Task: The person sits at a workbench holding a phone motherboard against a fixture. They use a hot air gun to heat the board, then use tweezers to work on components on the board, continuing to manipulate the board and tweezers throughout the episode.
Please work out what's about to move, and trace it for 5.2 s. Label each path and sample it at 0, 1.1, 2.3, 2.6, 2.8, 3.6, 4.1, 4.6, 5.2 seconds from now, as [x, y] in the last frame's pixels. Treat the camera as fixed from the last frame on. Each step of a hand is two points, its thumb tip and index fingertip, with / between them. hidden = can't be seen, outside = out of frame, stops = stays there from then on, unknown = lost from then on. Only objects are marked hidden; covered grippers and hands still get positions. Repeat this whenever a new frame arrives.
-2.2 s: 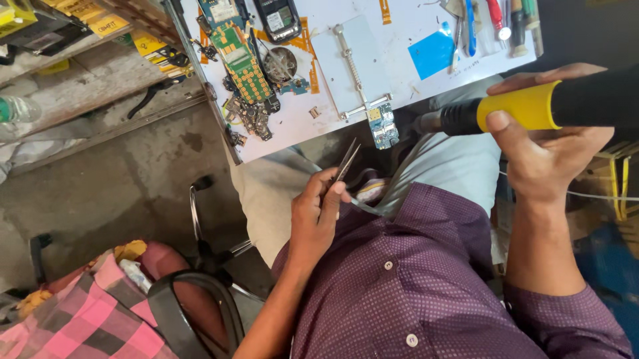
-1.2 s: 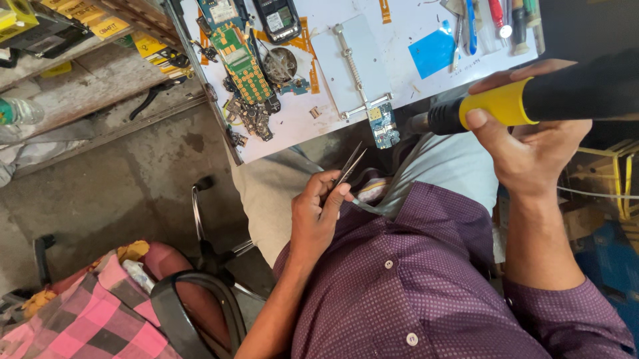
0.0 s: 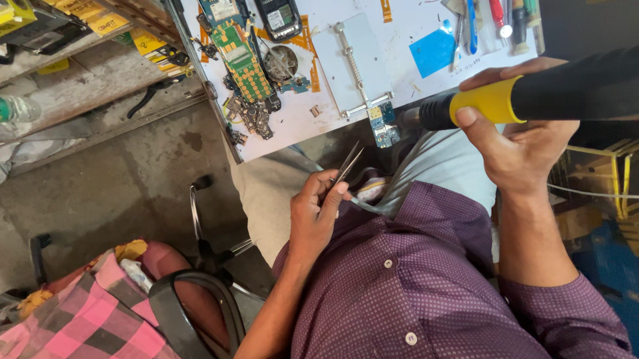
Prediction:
black and yellow hot air gun: [503, 102] [516, 103] [491, 109] [485, 106] [497, 102] [517, 101] [517, 100] [512, 99] [509, 98]
right hand: [461, 109]/[504, 81] [474, 114]/[517, 86] [449, 120]/[498, 91] [445, 117]/[491, 87] [458, 113]/[504, 82] [477, 112]/[520, 81] [474, 106]/[520, 79] [473, 110]/[514, 81] [472, 108]/[512, 78]

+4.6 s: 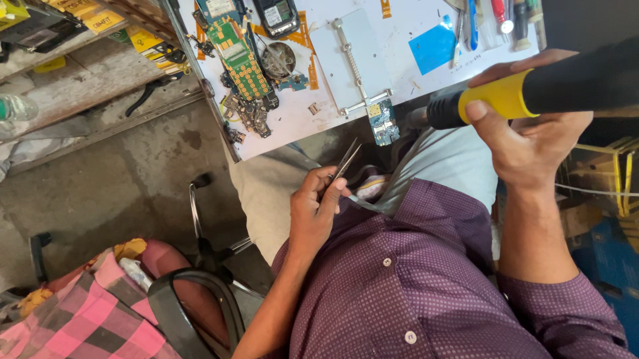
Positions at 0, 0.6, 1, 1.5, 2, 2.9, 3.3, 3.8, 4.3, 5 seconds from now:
black and yellow hot air gun: [512, 96] [510, 94] [506, 92] [503, 91] [502, 89] [505, 96] [512, 94] [499, 85] [494, 74] [483, 71]
metal tweezers: [343, 165] [344, 165] [344, 166] [345, 167] [344, 166] [343, 166] [343, 166] [326, 158] [313, 137] [308, 129]
left hand: [341, 180]/[338, 170] [343, 182]/[339, 172] [342, 181]/[339, 172] [343, 182]/[340, 174] [342, 180]/[339, 171] [343, 181]/[338, 172] [342, 181]/[339, 172] [328, 168]/[322, 160] [316, 149]/[313, 142] [311, 139]/[308, 135]
right hand: [473, 107]/[515, 77] [473, 105]/[513, 74] [469, 103]/[510, 73] [466, 101]/[509, 69] [464, 101]/[506, 69] [465, 108]/[507, 78] [473, 106]/[514, 76] [462, 95]/[505, 68] [455, 87]/[497, 56] [442, 81]/[484, 50]

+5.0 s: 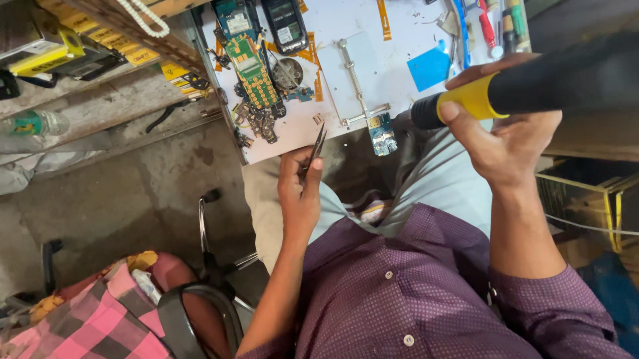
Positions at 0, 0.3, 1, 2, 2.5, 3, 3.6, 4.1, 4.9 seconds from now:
black and yellow hot air gun: [483, 97] [467, 108] [459, 100] [515, 58] [593, 26] [407, 120] [342, 135] [331, 135] [334, 133]
metal tweezers: [316, 150] [311, 155] [299, 139] [306, 152] [319, 147] [292, 154] [280, 171] [288, 186] [308, 183]
left hand: [318, 159]/[316, 155] [314, 165]/[311, 161] [303, 152]/[299, 145] [307, 164]/[307, 158] [322, 159]/[322, 152] [295, 168]/[298, 156] [278, 182]/[286, 173] [287, 193]/[294, 185] [310, 188]/[311, 182]
right hand: [444, 106]/[484, 78] [432, 118]/[470, 87] [423, 108]/[458, 76] [541, 53]/outside [571, 28]/[577, 1] [388, 133]/[395, 122] [333, 144]/[341, 123] [325, 147]/[329, 128] [328, 144]/[331, 124]

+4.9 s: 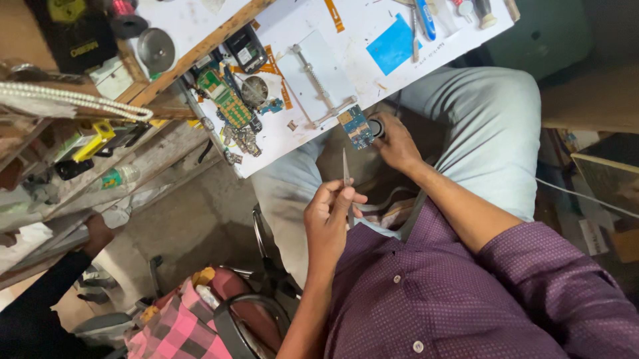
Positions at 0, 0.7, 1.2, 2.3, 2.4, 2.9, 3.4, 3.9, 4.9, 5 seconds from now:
metal tweezers: [347, 183] [351, 178] [355, 178] [364, 175] [366, 176] [365, 177] [364, 178] [366, 176] stops
left hand: [349, 189]/[352, 182] [354, 185]/[355, 169] [357, 186]/[361, 168] [365, 182]/[374, 175] [366, 182]/[374, 177] [366, 181]/[374, 177] [365, 182]/[372, 179] [366, 180]/[374, 179] stops

